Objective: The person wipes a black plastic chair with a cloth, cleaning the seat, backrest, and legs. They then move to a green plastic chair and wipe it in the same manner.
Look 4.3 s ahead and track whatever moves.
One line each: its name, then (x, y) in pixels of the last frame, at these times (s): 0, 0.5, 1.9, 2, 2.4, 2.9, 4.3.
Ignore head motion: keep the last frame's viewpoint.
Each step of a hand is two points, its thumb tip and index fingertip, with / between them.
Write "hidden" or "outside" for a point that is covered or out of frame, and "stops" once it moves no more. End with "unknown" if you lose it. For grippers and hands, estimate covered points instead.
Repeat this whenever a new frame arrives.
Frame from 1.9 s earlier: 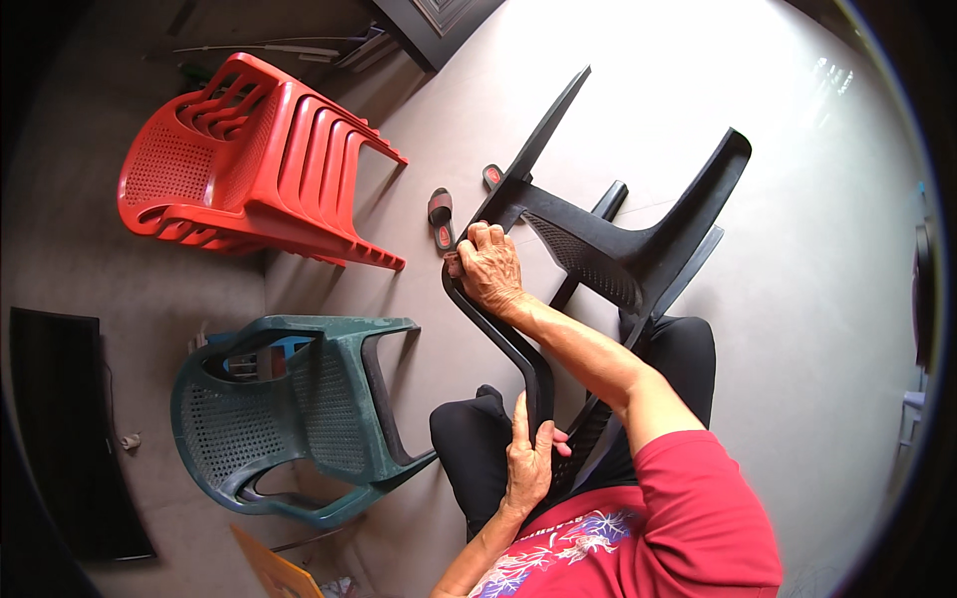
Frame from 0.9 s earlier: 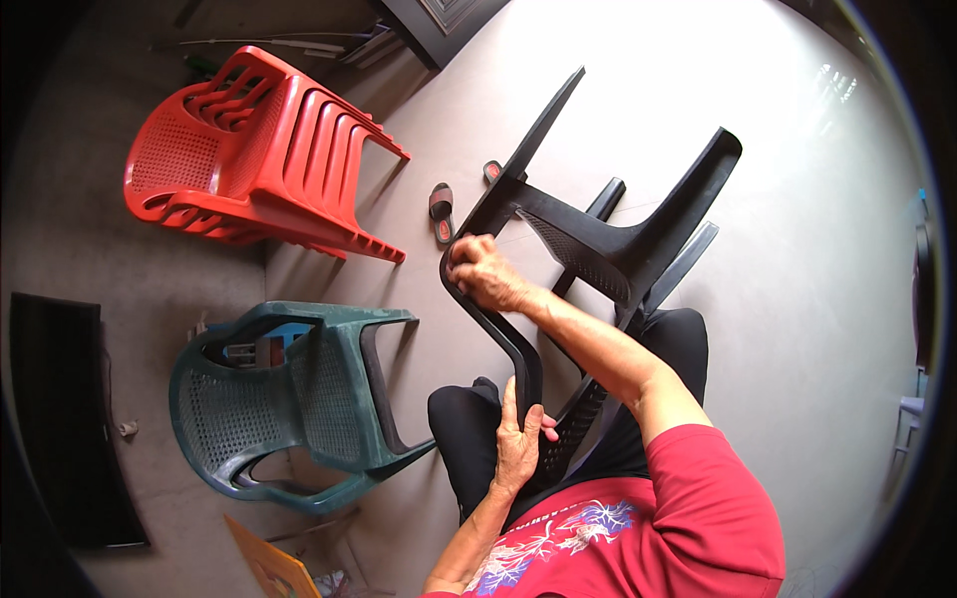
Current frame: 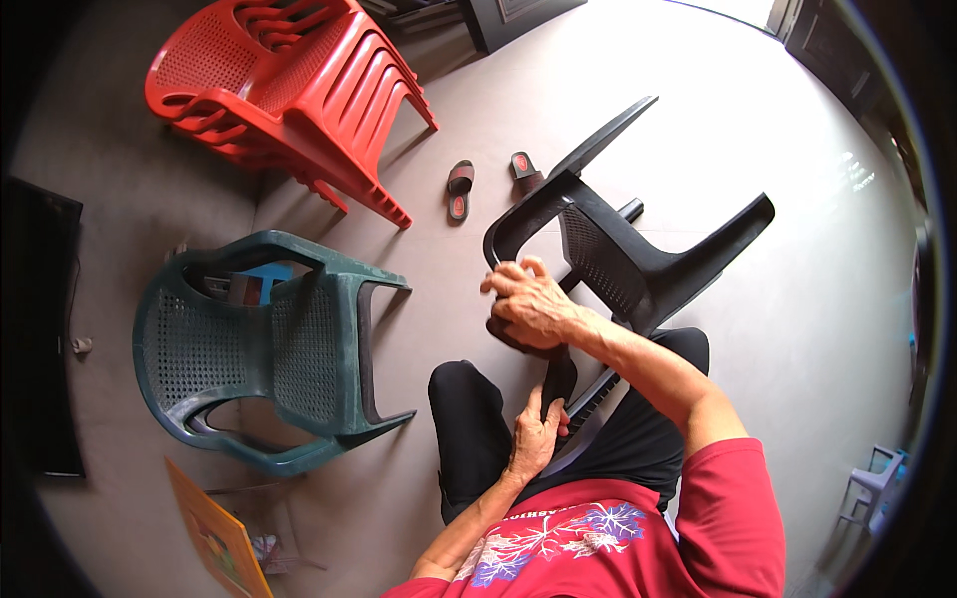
black plastic chair: (610, 269) (608, 275) (644, 286) (648, 283) (627, 275) stops
brown cloth: (511, 329) (497, 280) (567, 196) (562, 208) (673, 288) (758, 222) (737, 233)
left hand: (562, 400)/(556, 382) (567, 400)/(560, 381) (554, 329)/(547, 343) (549, 325)/(544, 341) (541, 322)/(523, 319) (537, 337)/(522, 325) (535, 337)/(519, 322)
right hand: (509, 330)/(508, 318) (491, 295)/(490, 288) (575, 206)/(589, 181) (577, 222)/(585, 190) (678, 298)/(697, 270) (753, 238)/(768, 220) (737, 249)/(757, 250)

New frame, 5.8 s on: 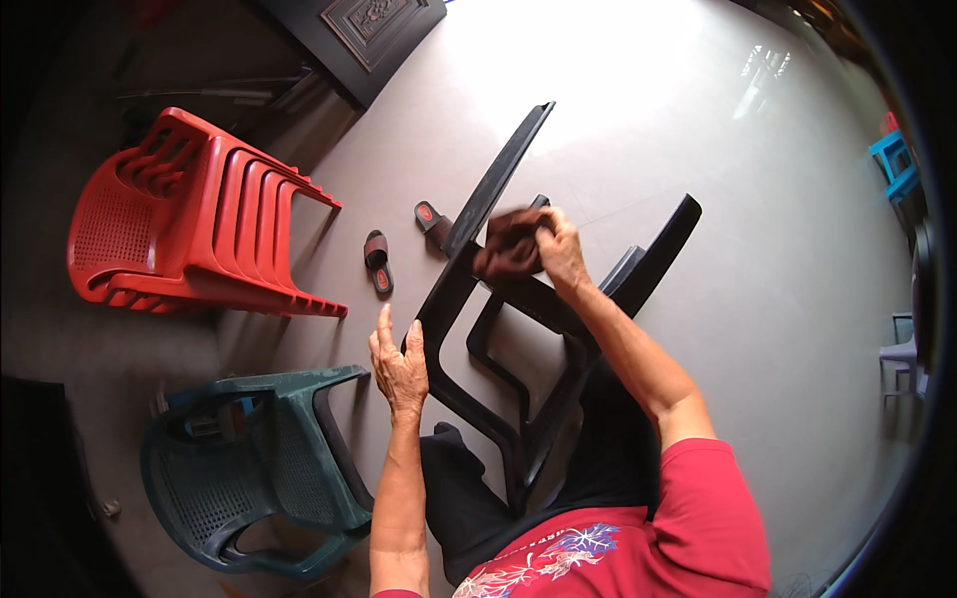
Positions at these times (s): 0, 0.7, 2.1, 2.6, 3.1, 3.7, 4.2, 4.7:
black plastic chair: (535, 306) (551, 316) (533, 310) (537, 316) (544, 307) (541, 306) (534, 309) (520, 318)
brown cloth: (510, 247) (508, 208) (511, 194) (495, 184) (413, 317) (597, 312) (594, 326) (424, 372)
left hand: (417, 326)/(385, 308) (424, 323)/(418, 322) (435, 326)/(429, 325) (428, 326)/(428, 328) (394, 335)/(413, 337) (410, 322)/(407, 328) (541, 471)/(536, 458) (490, 441)/(496, 433)
right hand: (537, 227)/(525, 216) (474, 208)/(495, 210) (507, 154)/(513, 151) (465, 211)/(478, 196) (432, 338)/(412, 327) (622, 303)/(614, 289) (611, 313)/(616, 303) (452, 405)/(446, 391)

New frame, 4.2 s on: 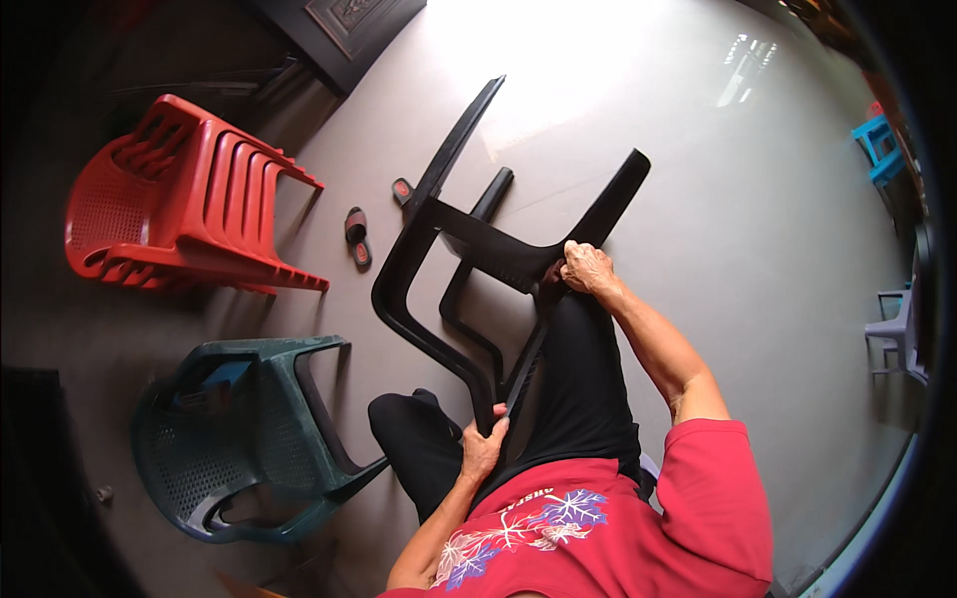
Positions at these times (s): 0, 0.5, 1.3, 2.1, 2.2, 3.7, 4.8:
black plastic chair: (493, 262) (474, 260) (441, 279) (424, 283) (422, 284) (409, 289) (393, 298)
brown cloth: (553, 278) (388, 311) (464, 224) (446, 272) (446, 271) (387, 358) (346, 269)
left hand: (508, 419)/(504, 408) (452, 379)/(459, 374) (351, 344)/(380, 353) (343, 379)/(366, 365) (349, 389)/(369, 372) (279, 402)/(274, 376) (286, 398)/(289, 379)
right hand: (568, 265)/(574, 257) (414, 343)/(408, 329) (472, 234)/(471, 217) (460, 288)/(463, 277) (464, 283)/(467, 272) (396, 385)/(386, 374) (336, 330)/(321, 317)

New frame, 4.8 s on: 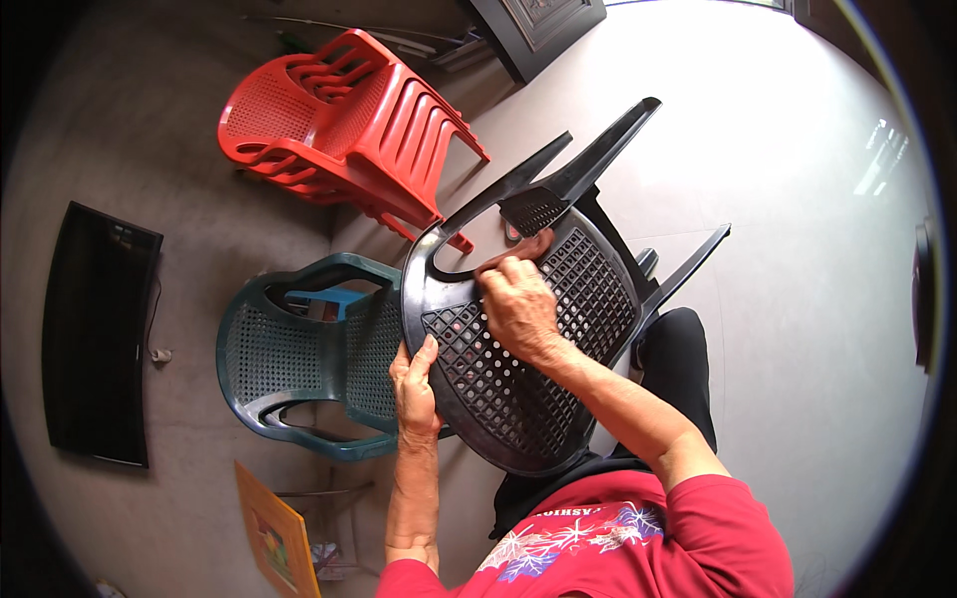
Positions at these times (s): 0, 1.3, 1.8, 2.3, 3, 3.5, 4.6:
black plastic chair: (553, 292) (536, 296) (572, 279) (556, 290) (575, 283) (550, 290) (658, 185)
brown cloth: (520, 251) (527, 381) (517, 345) (645, 279) (432, 312) (529, 383) (757, 169)
left hand: (425, 339)/(433, 324) (424, 322)/(455, 298) (441, 349)/(483, 314) (444, 347)/(467, 299) (407, 328)/(456, 284) (400, 301)/(449, 271) (675, 318)/(657, 316)
right hand: (491, 299)/(483, 284) (515, 433)/(513, 420) (537, 368)/(537, 333) (649, 279)/(657, 275) (438, 312)/(439, 300) (519, 449)/(518, 413) (728, 170)/(738, 160)

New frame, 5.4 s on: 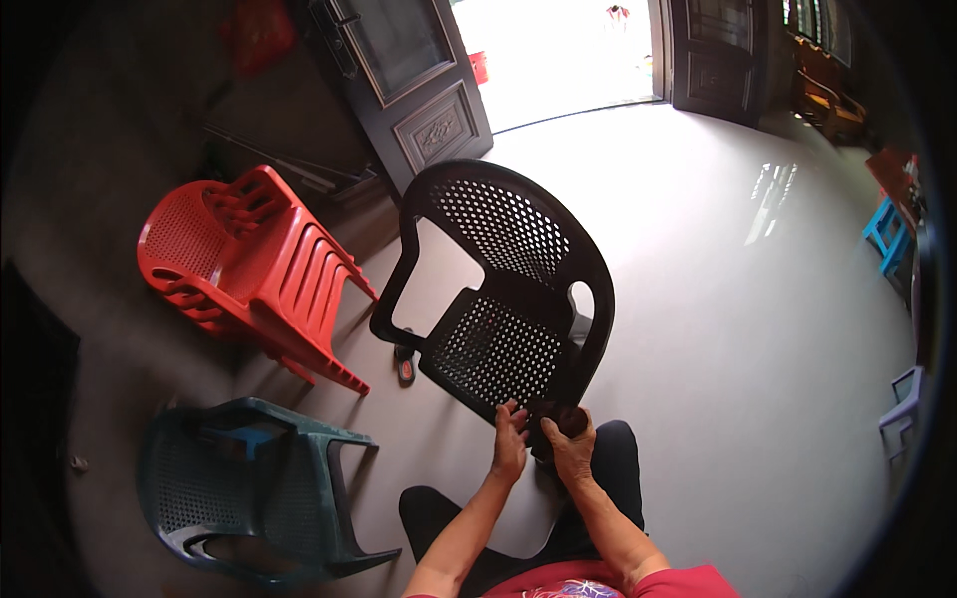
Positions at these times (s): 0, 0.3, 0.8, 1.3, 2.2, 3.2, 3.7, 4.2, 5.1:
black plastic chair: (501, 299) (514, 300) (486, 320) (472, 367) (465, 356) (467, 372) (471, 372) (463, 370) (460, 364)
brown cloth: (562, 420) (582, 420) (613, 351) (605, 322) (309, 302) (590, 330) (580, 383) (570, 366) (509, 343)
left hand: (497, 405)/(507, 400) (405, 347)/(363, 333) (395, 374)/(387, 374) (404, 453)/(397, 458) (430, 482)/(417, 487) (422, 473)/(413, 482) (429, 471)/(385, 453) (452, 479)/(427, 440) (457, 480)/(442, 460)
right hand: (541, 421)/(559, 413) (570, 421)/(576, 408) (609, 343)/(618, 343) (590, 323)/(607, 307) (317, 338)/(304, 320) (597, 331)/(614, 308) (579, 382)/(585, 374) (551, 379)/(554, 366) (493, 348)/(503, 348)

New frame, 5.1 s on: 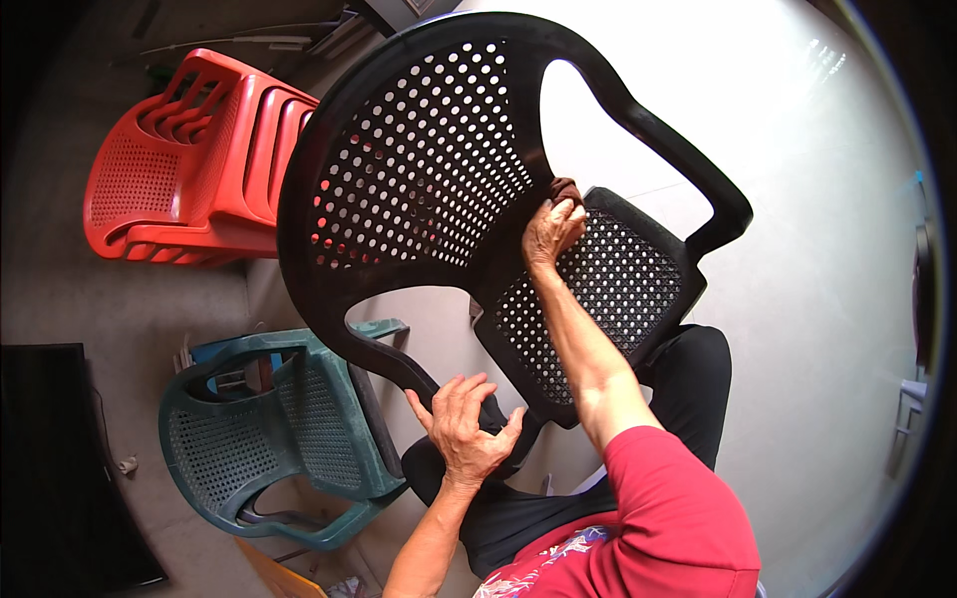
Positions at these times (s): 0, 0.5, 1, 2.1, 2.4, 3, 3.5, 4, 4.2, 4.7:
black plastic chair: (505, 239) (503, 240) (512, 256) (521, 255) (522, 250) (507, 247) (507, 256) (505, 243) (503, 250) (508, 263)
brown cloth: (564, 194) (503, 282) (506, 374) (602, 381) (606, 401) (644, 246) (518, 341) (483, 412) (423, 352) (435, 364)
left hand: (514, 412)/(493, 390) (511, 404)/(469, 376) (481, 389)/(451, 368) (486, 385)/(457, 372) (482, 388)/(462, 381) (495, 400)/(478, 390) (482, 389)/(445, 375) (443, 404)/(440, 387) (448, 405)/(423, 386) (441, 415)/(410, 397)
right hand: (543, 202)/(556, 201) (502, 296)/(502, 284) (528, 399)/(516, 388) (624, 353)/(617, 362) (604, 367)/(608, 366) (614, 236)/(623, 215) (516, 372)/(499, 364) (487, 417)/(478, 401) (425, 361)/(414, 345) (436, 363)/(433, 375)

